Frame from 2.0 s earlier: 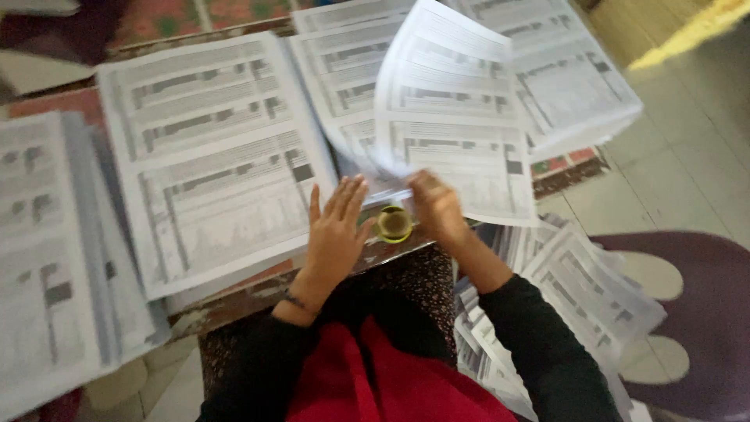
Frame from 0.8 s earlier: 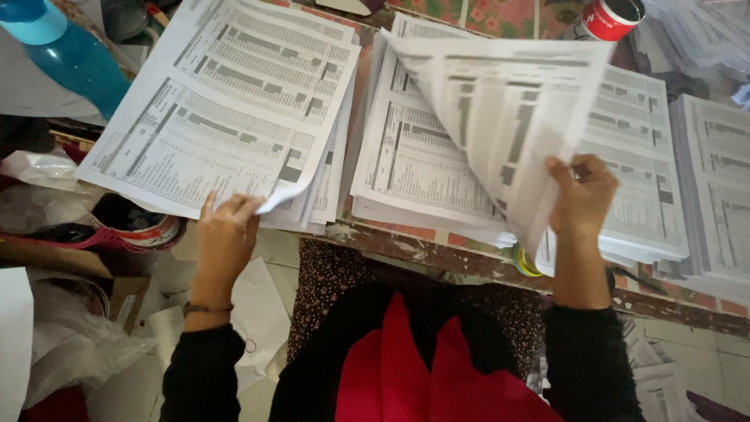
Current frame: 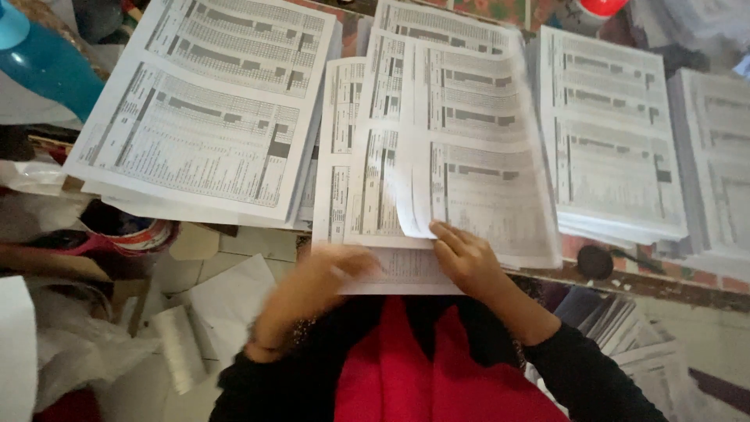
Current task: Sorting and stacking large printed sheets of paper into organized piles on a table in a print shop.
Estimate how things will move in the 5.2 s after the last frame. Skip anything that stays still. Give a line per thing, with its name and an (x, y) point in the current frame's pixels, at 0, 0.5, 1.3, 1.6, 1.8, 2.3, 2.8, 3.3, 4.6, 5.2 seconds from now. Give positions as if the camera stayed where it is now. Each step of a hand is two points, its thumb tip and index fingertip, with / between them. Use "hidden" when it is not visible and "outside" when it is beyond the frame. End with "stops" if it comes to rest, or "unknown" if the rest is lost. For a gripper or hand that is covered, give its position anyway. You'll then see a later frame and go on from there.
set of printed sheets: (469, 152) (471, 160) (424, 193) (432, 188) (460, 141) (594, 69) (572, 59) (549, 67) (705, 413) (640, 416)
left hand: (364, 273)/(371, 259) (336, 191)/(313, 189) (344, 216)/(339, 199) (350, 208)/(347, 192) (361, 195)/(360, 179) (456, 17)/outside (477, 20)/outside (438, 49)/(429, 66) (571, 340)/(591, 338) (505, 283)/(514, 282)
right hand: (430, 245)/(438, 250) (410, 277)/(419, 282) (479, 234)/(504, 227) (476, 244)/(480, 235) (499, 246)/(505, 232) (680, 121)/(712, 115) (631, 107)/(634, 90) (573, 139)/(568, 142) outside outside

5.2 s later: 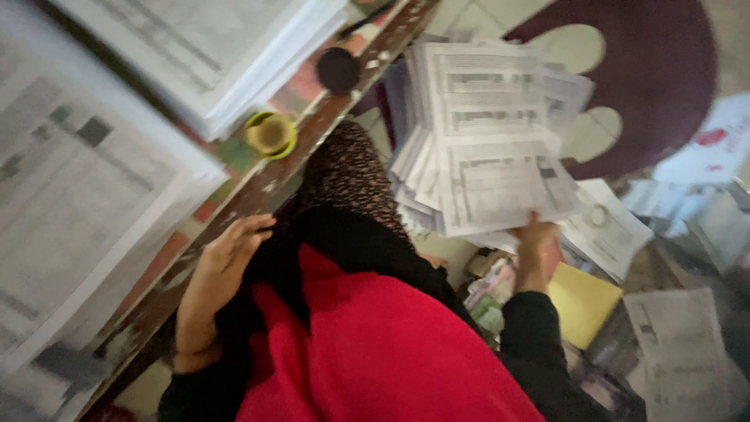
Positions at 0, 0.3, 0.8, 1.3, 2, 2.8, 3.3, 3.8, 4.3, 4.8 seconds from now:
set of printed sheets: (492, 138) (476, 137) stops
left hand: (259, 236)/(271, 217) (278, 212)/(272, 186) (275, 186)/(266, 156) (289, 184)/(273, 143) (221, 123)/(218, 125) (37, 363)/outside outside (142, 272)/(74, 259) outside (10, 407)/(22, 396)
right hand: (518, 202)/(541, 209) (453, 149)/(477, 129) (291, 153)/(281, 146) outside (233, 123)/(212, 102) (95, 304)/(87, 304) (16, 45)/(24, 31) outside (151, 348)/(159, 345) outside/(124, 421)

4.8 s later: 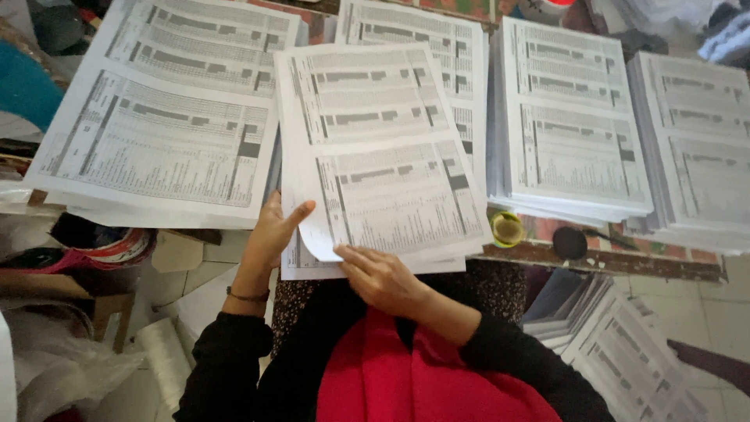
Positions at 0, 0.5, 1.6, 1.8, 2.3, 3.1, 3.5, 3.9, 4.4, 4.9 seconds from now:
set of printed sheets: (381, 150) (377, 175) (504, 61) (490, 63) (480, 63) (600, 216) (709, 411) (624, 397) (648, 381) (648, 381)
left hand: (315, 199)/(292, 196) (303, 228)/(299, 197) (395, 54)/(392, 26) (399, 68)/(382, 25) (389, 106)/(386, 96) (493, 233)/(491, 217) (514, 291)/(532, 282) (468, 255)/(479, 251) (499, 270)/(507, 246) (466, 249)/(486, 234)
right hand: (339, 276)/(339, 270) (446, 218)/(465, 212) (546, 105)/(559, 100) (537, 117)/(548, 108) (502, 153)/(509, 143) (541, 327)/(547, 312) outside outside (518, 294)/(533, 275) (522, 239)/(523, 231)

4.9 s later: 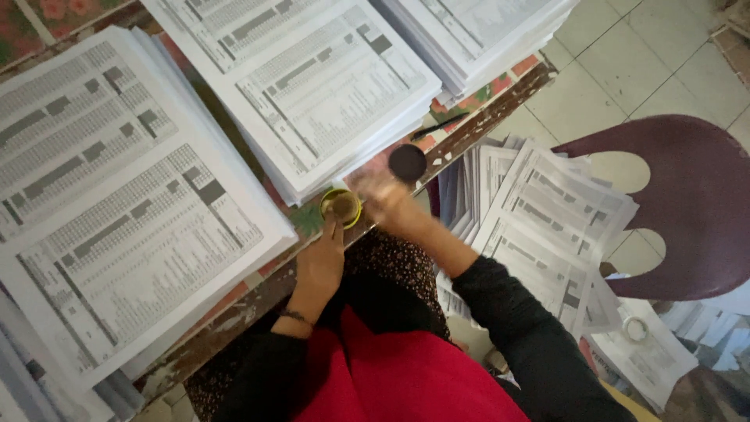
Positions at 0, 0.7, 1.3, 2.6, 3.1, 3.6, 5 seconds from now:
set of printed sheets: (480, 18) (435, 5) (314, 76) hidden outside (30, 360) outside
single printed sheet: outside outside outside outside (49, 421) hidden hidden
left hand: (327, 252)/(333, 221) (324, 204)/(308, 162) (235, 289)/(169, 252) outside outside/(243, 391) (48, 421)/(69, 404) outside
right hand: (364, 201)/(358, 194) (437, 71)/(428, 64) (314, 132)/(300, 127) unknown

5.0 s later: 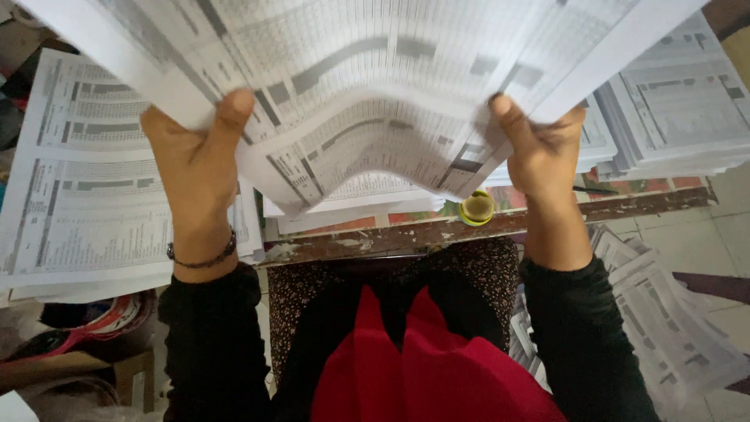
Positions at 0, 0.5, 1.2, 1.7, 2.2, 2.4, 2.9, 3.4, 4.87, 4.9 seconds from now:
set of printed sheets: (375, 76) (391, 59) (461, 144) (639, 232) (642, 345) (632, 343) (646, 308) stops
set of printed sheets: hidden hidden hidden hidden hidden hidden hidden (707, 114) (463, 77) (443, 86)
left hand: (246, 86)/(230, 58) (291, 105)/(278, 87) (323, 171)/(296, 152) (533, 276)/(544, 244) (481, 256)/(493, 250) (458, 242)/(469, 232) (471, 237)/(478, 207) (451, 243)/(464, 213) (324, 230)/(326, 205) (324, 228)/(327, 208)
right hand: (491, 105)/(495, 100) (469, 106)/(465, 114) (499, 217)/(488, 207) (576, 337)/(580, 334) (620, 406)/(615, 417) outside (499, 238)/(501, 213) (545, 188)/(543, 185) (433, 132)/(427, 123) (412, 150)/(408, 138)

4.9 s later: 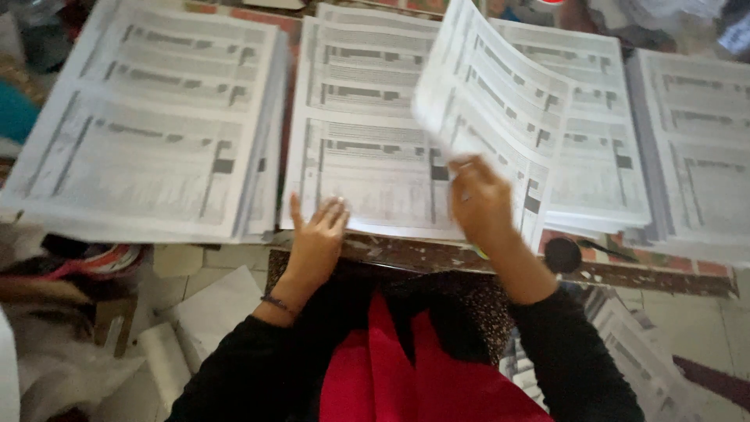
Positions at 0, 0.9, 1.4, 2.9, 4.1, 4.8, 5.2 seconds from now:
set of printed sheets: (498, 123) (509, 67) (440, 122) (379, 155) (428, 85) (593, 259) outside
single printed sheet: (146, 117) (169, 141) (322, 219) hidden hidden hidden hidden
left hand: (341, 231)/(349, 212) (230, 210)/(238, 185) (411, 304)/(413, 279) (289, 207)/(275, 179) (338, 128)/(328, 125) (517, 275)/(515, 258) (507, 311)/(519, 309)
right hand: (450, 177)/(448, 165) (602, 50)/(622, 57) (407, 205)/(415, 209) (447, 236)/(459, 224) (464, 186)/(468, 186) (582, 362)/(572, 353) outside

